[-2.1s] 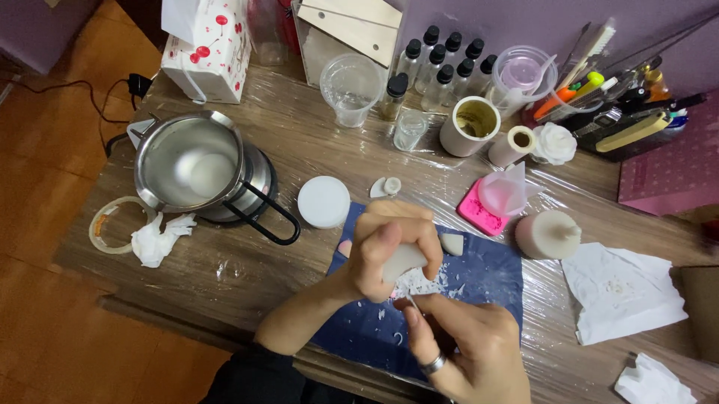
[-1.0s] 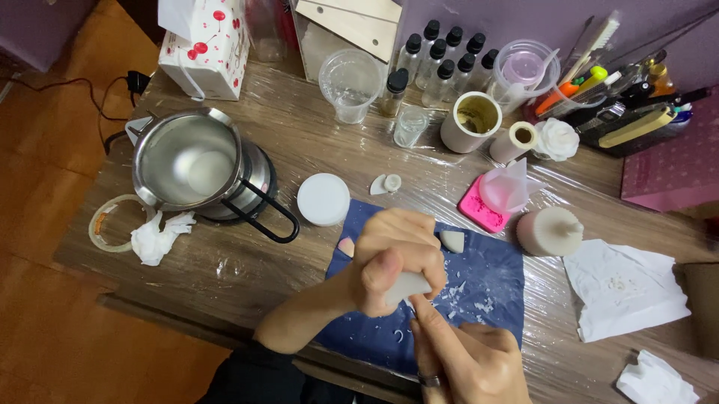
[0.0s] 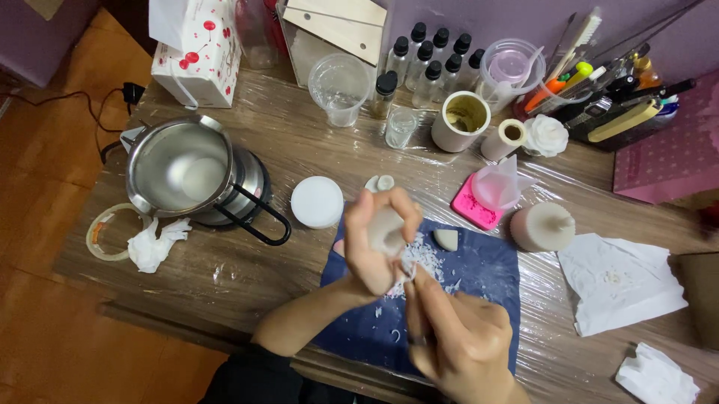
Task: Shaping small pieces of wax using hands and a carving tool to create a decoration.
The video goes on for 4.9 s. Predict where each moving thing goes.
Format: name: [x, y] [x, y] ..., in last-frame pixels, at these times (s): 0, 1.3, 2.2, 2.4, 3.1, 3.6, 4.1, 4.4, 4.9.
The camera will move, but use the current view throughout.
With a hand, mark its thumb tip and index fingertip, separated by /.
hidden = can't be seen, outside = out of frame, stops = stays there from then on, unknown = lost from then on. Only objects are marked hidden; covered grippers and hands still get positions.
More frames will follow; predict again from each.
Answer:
white wax chunk: [385, 230] [410, 268] [388, 272] [382, 268] [374, 279] [376, 278] [401, 302] [364, 264] [379, 288]
metal carving tool: [409, 275] [416, 288] [397, 299] [391, 296] [392, 304] [390, 303] [388, 303] [387, 303] [391, 309]
left hand: [361, 192]/[405, 235] [401, 241]/[425, 284] [385, 242]/[402, 289] [378, 235]/[399, 286] [359, 253]/[396, 293] [362, 249]/[397, 292] [383, 280]/[425, 307] [348, 226]/[391, 284] [362, 258]/[404, 301]
right hand: [414, 295]/[416, 268] [413, 299]/[415, 302] [402, 314]/[402, 287] [401, 315]/[393, 285] [397, 319]/[395, 292] [400, 318]/[395, 289] [409, 317]/[415, 334] [399, 319]/[388, 285] [399, 321]/[401, 293]

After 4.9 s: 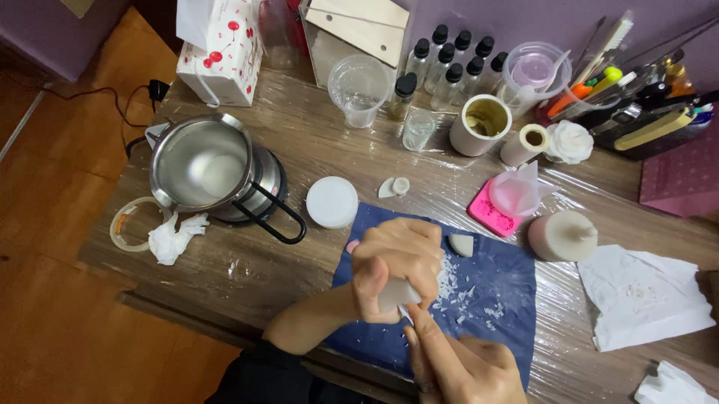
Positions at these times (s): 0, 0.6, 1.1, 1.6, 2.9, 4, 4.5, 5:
white wax chunk: [398, 294] [403, 301] [389, 276] [401, 285] [396, 278] [413, 261] [435, 265] [440, 282]
metal carving tool: [407, 315] [405, 324] [407, 308] [406, 312] [407, 305] hidden [427, 313] [426, 307]
left hand: [382, 264]/[422, 308] [384, 278]/[429, 306] [369, 240]/[416, 290] [386, 258]/[427, 295] [379, 246]/[419, 287] [405, 241]/[434, 272] [442, 270]/[471, 300] [465, 252]/[463, 304]
right hand: [415, 328]/[417, 300] [409, 333]/[414, 304] [415, 326]/[415, 292] [414, 325]/[419, 294] [416, 319]/[414, 282] [445, 326]/[429, 293] [441, 323]/[432, 292] [440, 323]/[433, 292]

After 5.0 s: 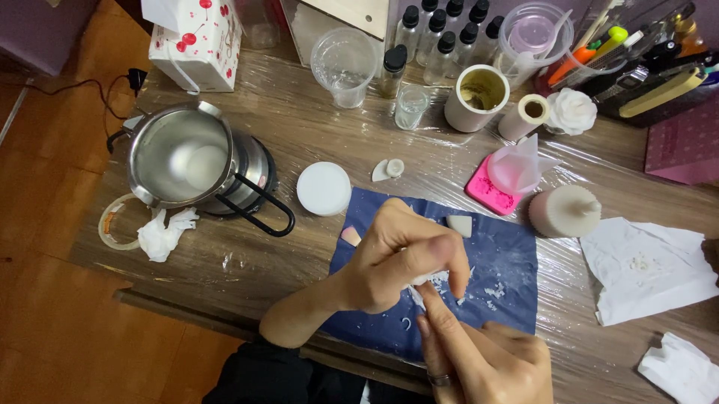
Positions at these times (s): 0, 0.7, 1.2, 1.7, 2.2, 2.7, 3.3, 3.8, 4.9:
white wax chunk: [427, 275] [433, 277] [436, 285] [443, 283] [449, 276] [409, 252] [388, 235] [368, 238] [370, 267]
metal carving tool: [417, 299] [417, 300] [417, 304] [434, 326] [453, 352] [475, 380] [478, 369] [383, 276] [389, 289]
left hand: [452, 243]/[454, 297] [450, 242]/[445, 289] [453, 249]/[451, 288] [460, 243]/[456, 293] [463, 240]/[458, 287] [423, 216]/[426, 262] [408, 205]/[407, 255] [341, 205]/[417, 249] [343, 240]/[406, 272]
right hand: [431, 314]/[423, 283] [423, 318]/[428, 283] [425, 324]/[425, 286] [444, 320]/[415, 301] [435, 301]/[433, 323] [404, 277]/[410, 302] [403, 267]/[425, 303] [403, 303]/[383, 266] [402, 308]/[392, 272]

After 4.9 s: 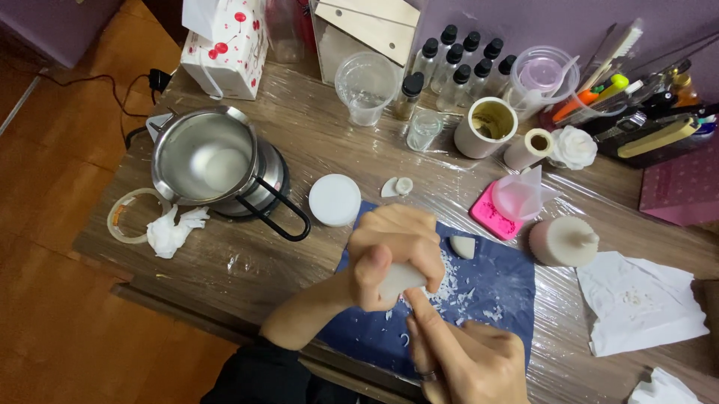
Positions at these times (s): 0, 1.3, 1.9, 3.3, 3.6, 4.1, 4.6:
white wax chunk: [401, 281] [408, 309] [388, 261] [389, 303] [393, 312] [413, 331] [402, 305]
metal carving tool: [407, 305] [415, 325] [417, 307] [403, 324] [404, 327] [409, 331] [414, 334]
left hand: [384, 253]/[431, 289] [389, 278]/[441, 317] [358, 226]/[412, 258] [370, 277]/[418, 304] [369, 288]/[424, 313] [392, 309]/[440, 331] [384, 273]/[430, 314]
right hand: [418, 324]/[412, 288] [420, 333]/[425, 317] [428, 315]/[421, 282] [416, 332]/[414, 293] [419, 331]/[416, 301] [416, 344]/[423, 322] [433, 342]/[425, 307]

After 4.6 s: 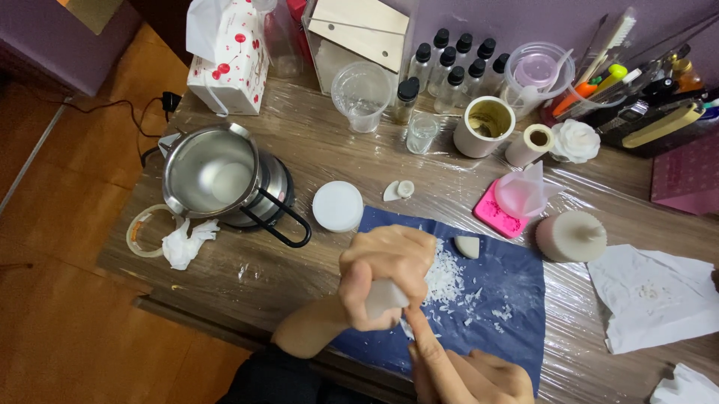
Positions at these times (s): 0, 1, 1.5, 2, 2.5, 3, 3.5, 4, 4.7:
white wax chunk: [385, 297] [415, 283] [432, 296] [439, 288] [433, 284] [395, 236] [430, 246] [421, 255] [449, 249]
metal carving tool: [407, 328] [414, 310] [423, 317] [428, 309] [422, 304] [425, 286] [480, 265] [483, 264] [680, 239]
left hand: [363, 266]/[416, 306] [406, 254]/[424, 294] [423, 263]/[442, 305] [431, 254]/[450, 301] [425, 256]/[448, 298] [380, 201]/[411, 241] [447, 215]/[446, 253] [479, 245]/[475, 242] [452, 256]/[479, 245]
right hand: [425, 335]/[416, 302] [429, 327]/[424, 296] [428, 331]/[437, 306] [444, 340]/[436, 305] [448, 344]/[425, 304] [426, 298]/[420, 273] [481, 283]/[463, 258] [488, 263]/[476, 255] [682, 282]/[656, 266]

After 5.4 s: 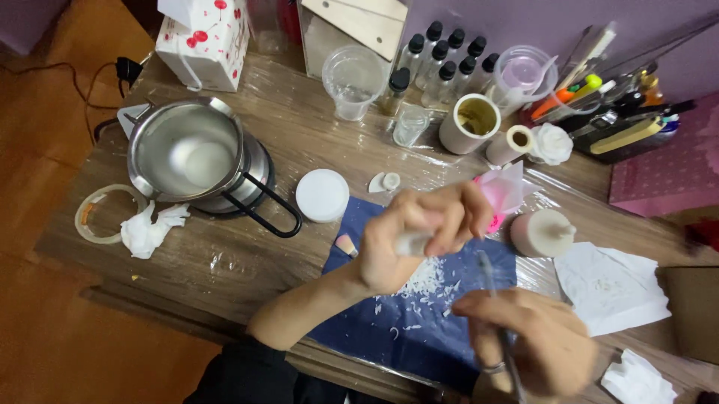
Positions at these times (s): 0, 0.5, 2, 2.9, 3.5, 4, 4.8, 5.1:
white wax chunk: [413, 242] [410, 231] [403, 270] [394, 267] [395, 266] [400, 265] [391, 261] [378, 242]
metal carving tool: [498, 320] hidden [403, 296] [396, 296] [393, 292] [395, 286] [398, 279] [404, 283]
left hand: [436, 226]/[427, 257] [424, 196]/[434, 232] [406, 248]/[418, 280] [400, 248]/[407, 278] [398, 249]/[406, 279] [401, 244]/[410, 273] [391, 239]/[410, 267] [379, 222]/[401, 253]
right hand: [482, 332]/[462, 306] [562, 358]/[547, 355] [415, 322]/[409, 288] [417, 323]/[404, 288] [413, 321]/[402, 287] [416, 319]/[401, 278] [413, 314]/[406, 275] [424, 312]/[405, 272]

